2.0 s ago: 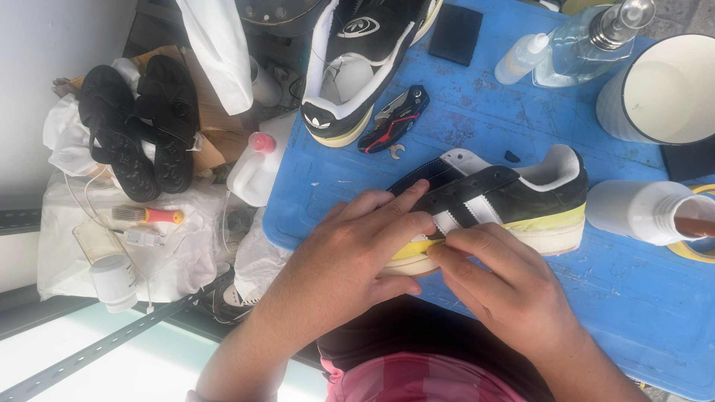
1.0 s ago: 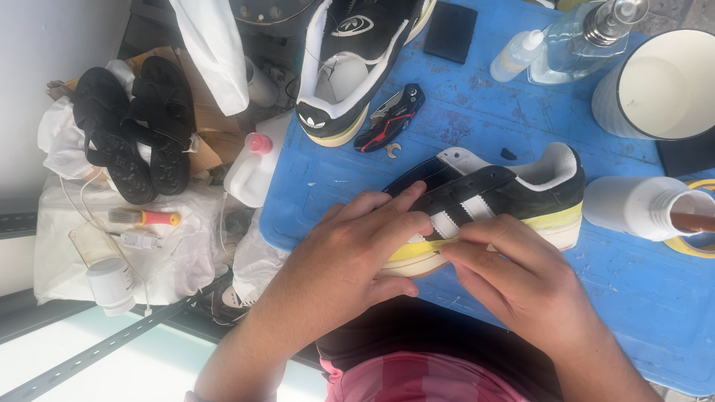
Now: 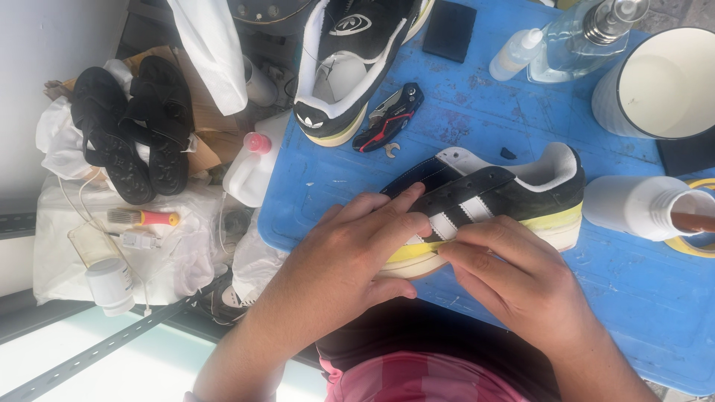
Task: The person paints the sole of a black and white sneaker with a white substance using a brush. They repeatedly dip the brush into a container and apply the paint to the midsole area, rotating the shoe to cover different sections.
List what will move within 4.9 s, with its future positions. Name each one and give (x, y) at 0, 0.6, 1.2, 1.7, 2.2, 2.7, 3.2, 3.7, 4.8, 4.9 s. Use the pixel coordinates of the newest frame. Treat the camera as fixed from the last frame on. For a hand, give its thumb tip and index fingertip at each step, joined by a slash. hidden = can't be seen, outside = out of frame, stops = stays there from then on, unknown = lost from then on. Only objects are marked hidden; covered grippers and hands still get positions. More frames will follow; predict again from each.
black and white sneaker with yellow masking tape: (467, 208) (468, 208) (470, 209) (470, 207) (468, 207) (469, 207) (470, 206) (474, 213) (461, 244) (466, 242)
orange-handled paintbrush: (696, 223) (696, 223) (696, 223) (696, 223) (696, 223) (696, 223) (696, 223) (696, 223) outside outside
left hand: (415, 298)/(424, 230) (413, 297)/(424, 230) (415, 297)/(425, 228) (413, 296)/(425, 226) (415, 297)/(424, 228) (413, 296)/(424, 228) (413, 297)/(424, 230) (415, 291)/(427, 224) (459, 260)/(427, 246) (466, 257)/(439, 244)
right hand: (449, 269)/(449, 246) (454, 264)/(456, 244) (452, 260)/(454, 243) (452, 267)/(448, 244) (453, 261)/(454, 243) (445, 261)/(444, 243) (462, 264)/(451, 248) (531, 298)/(533, 283) outside outside

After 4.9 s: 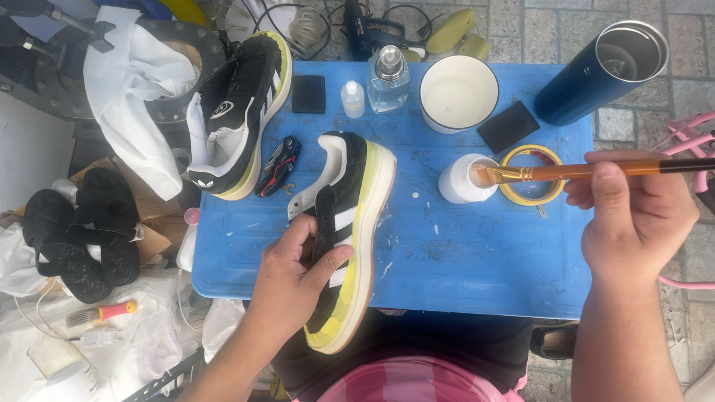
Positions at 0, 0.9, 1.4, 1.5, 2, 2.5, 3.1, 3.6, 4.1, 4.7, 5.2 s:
black and white sneaker with yellow masking tape: (347, 237) (361, 221) (359, 221) (360, 222) (364, 222) (366, 221) (362, 219) stops
orange-handled paintbrush: (590, 171) (527, 234) (487, 270) (500, 283) (510, 288) (496, 281) (488, 296) (506, 322) (519, 330) (525, 322) (542, 342)
left hand: (348, 249)/(327, 244) (352, 232)/(346, 221) (353, 233)/(347, 220) (355, 234)/(348, 219) (362, 237)/(352, 224) (364, 237)/(352, 227) (364, 234)/(352, 228) (368, 230)/(352, 227) (366, 229)/(354, 216) (364, 227)/(349, 215) (371, 221)/(371, 226)
right hand: (608, 162)/(596, 163) (577, 236)/(547, 237) (524, 279)/(507, 261) (532, 290)/(516, 273) (524, 296)/(519, 274) (505, 293)/(504, 270) (496, 312)/(493, 291) (505, 336)/(502, 310) (527, 344)/(514, 322) (549, 331)/(532, 314) (550, 356)/(538, 336)

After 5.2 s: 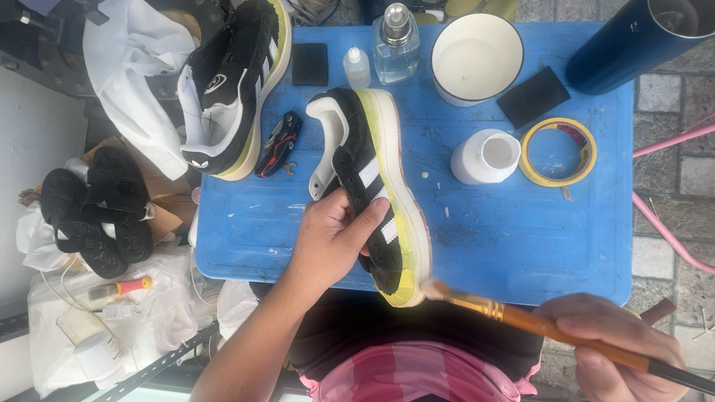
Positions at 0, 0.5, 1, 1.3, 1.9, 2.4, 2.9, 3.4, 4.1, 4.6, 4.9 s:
black and white sneaker with yellow masking tape: (371, 198) (358, 200) (340, 209) (345, 212) (344, 218) (341, 223) (346, 220) (360, 222) (353, 218) stops
orange-handled paintbrush: (564, 335) (568, 332) (622, 191) (586, 179) (526, 153) (609, 161) (611, 163) (580, 209) (586, 265) (596, 277) (581, 268)
left hand: (383, 202)/(384, 207) (377, 201)/(356, 223) (384, 225)/(371, 234) (396, 226)/(371, 233) (304, 284)/(320, 267) (308, 261)/(310, 251) (368, 225)/(383, 219) (346, 186)/(365, 182) (333, 178)/(359, 173) (335, 177)/(355, 167) (325, 175)/(346, 163)
right hand: (579, 347)/(566, 323) (605, 349)/(587, 327) (617, 198)/(630, 177) (558, 173)/(581, 159) (505, 156)/(516, 144) (677, 165)/(643, 169) (676, 168)/(633, 184) (638, 216)/(605, 217) (624, 271)/(602, 260) (629, 283)/(609, 269) (614, 282)/(597, 267)

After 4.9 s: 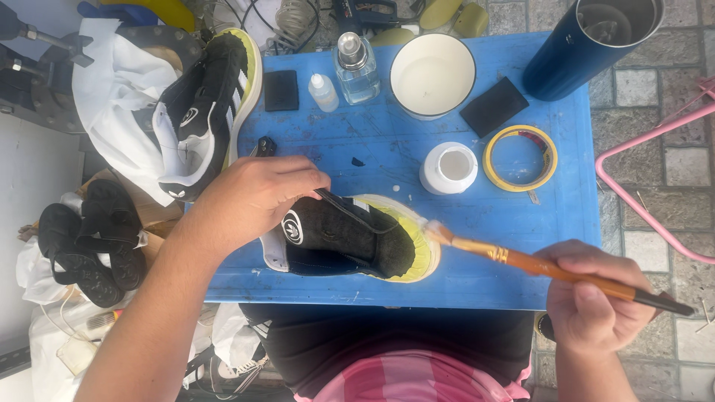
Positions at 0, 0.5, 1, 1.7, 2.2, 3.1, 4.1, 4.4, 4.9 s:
black and white sneaker with yellow masking tape: (333, 232) (330, 234) (323, 239) (312, 239) (306, 241) (310, 244) (307, 249) (311, 247) (312, 234)
orange-handled paintbrush: (556, 270) (553, 262) (550, 295) (561, 290) (547, 268) (469, 270) (469, 255) (457, 278) (452, 313)
left hand: (304, 194)/(323, 182) (291, 203)/(316, 186) (287, 199)/(298, 183) (275, 208)/(283, 190) (269, 212)/(272, 197) (259, 224)/(268, 218) (259, 225)/(271, 218) (261, 226)/(275, 221) (260, 219)/(274, 208)
right hand: (588, 283)/(572, 268) (585, 276)/(573, 256) (581, 313)/(570, 289) (589, 299)/(580, 275) (580, 285)/(573, 259) (484, 284)/(490, 260) (486, 276)/(491, 250) (465, 303)/(468, 265) (460, 329)/(462, 295)

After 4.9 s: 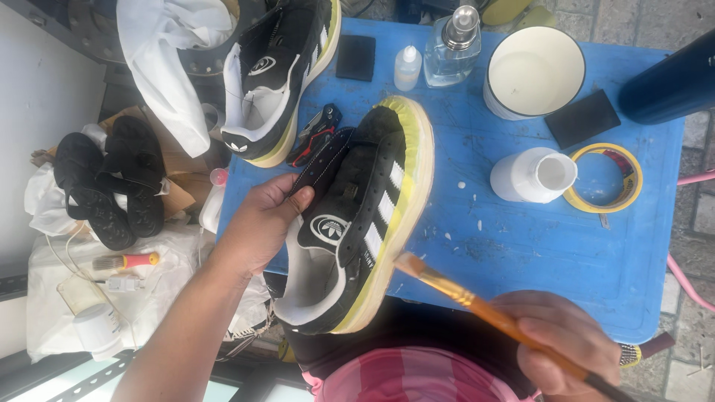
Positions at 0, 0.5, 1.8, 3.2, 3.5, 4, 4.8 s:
black and white sneaker with yellow masking tape: (357, 218) (367, 201) (363, 197) (367, 183) (362, 173) (362, 169) (365, 163)
orange-handled paintbrush: (516, 329) (527, 327) (540, 305) (530, 329) (529, 340) (535, 307) (531, 330)
left hand: (311, 190)/(325, 182) (320, 177)/(332, 170) (321, 173)/(334, 163) (322, 164)/(332, 153) (315, 161)/(325, 152) (315, 158)/(326, 149) (315, 153)/(327, 146)
right hand: (527, 348)/(528, 313) (537, 349)/(534, 319) (539, 314)/(544, 287) (542, 340)/(537, 314) (542, 360)/(537, 326) (562, 322)/(554, 295) (545, 351)/(548, 320)

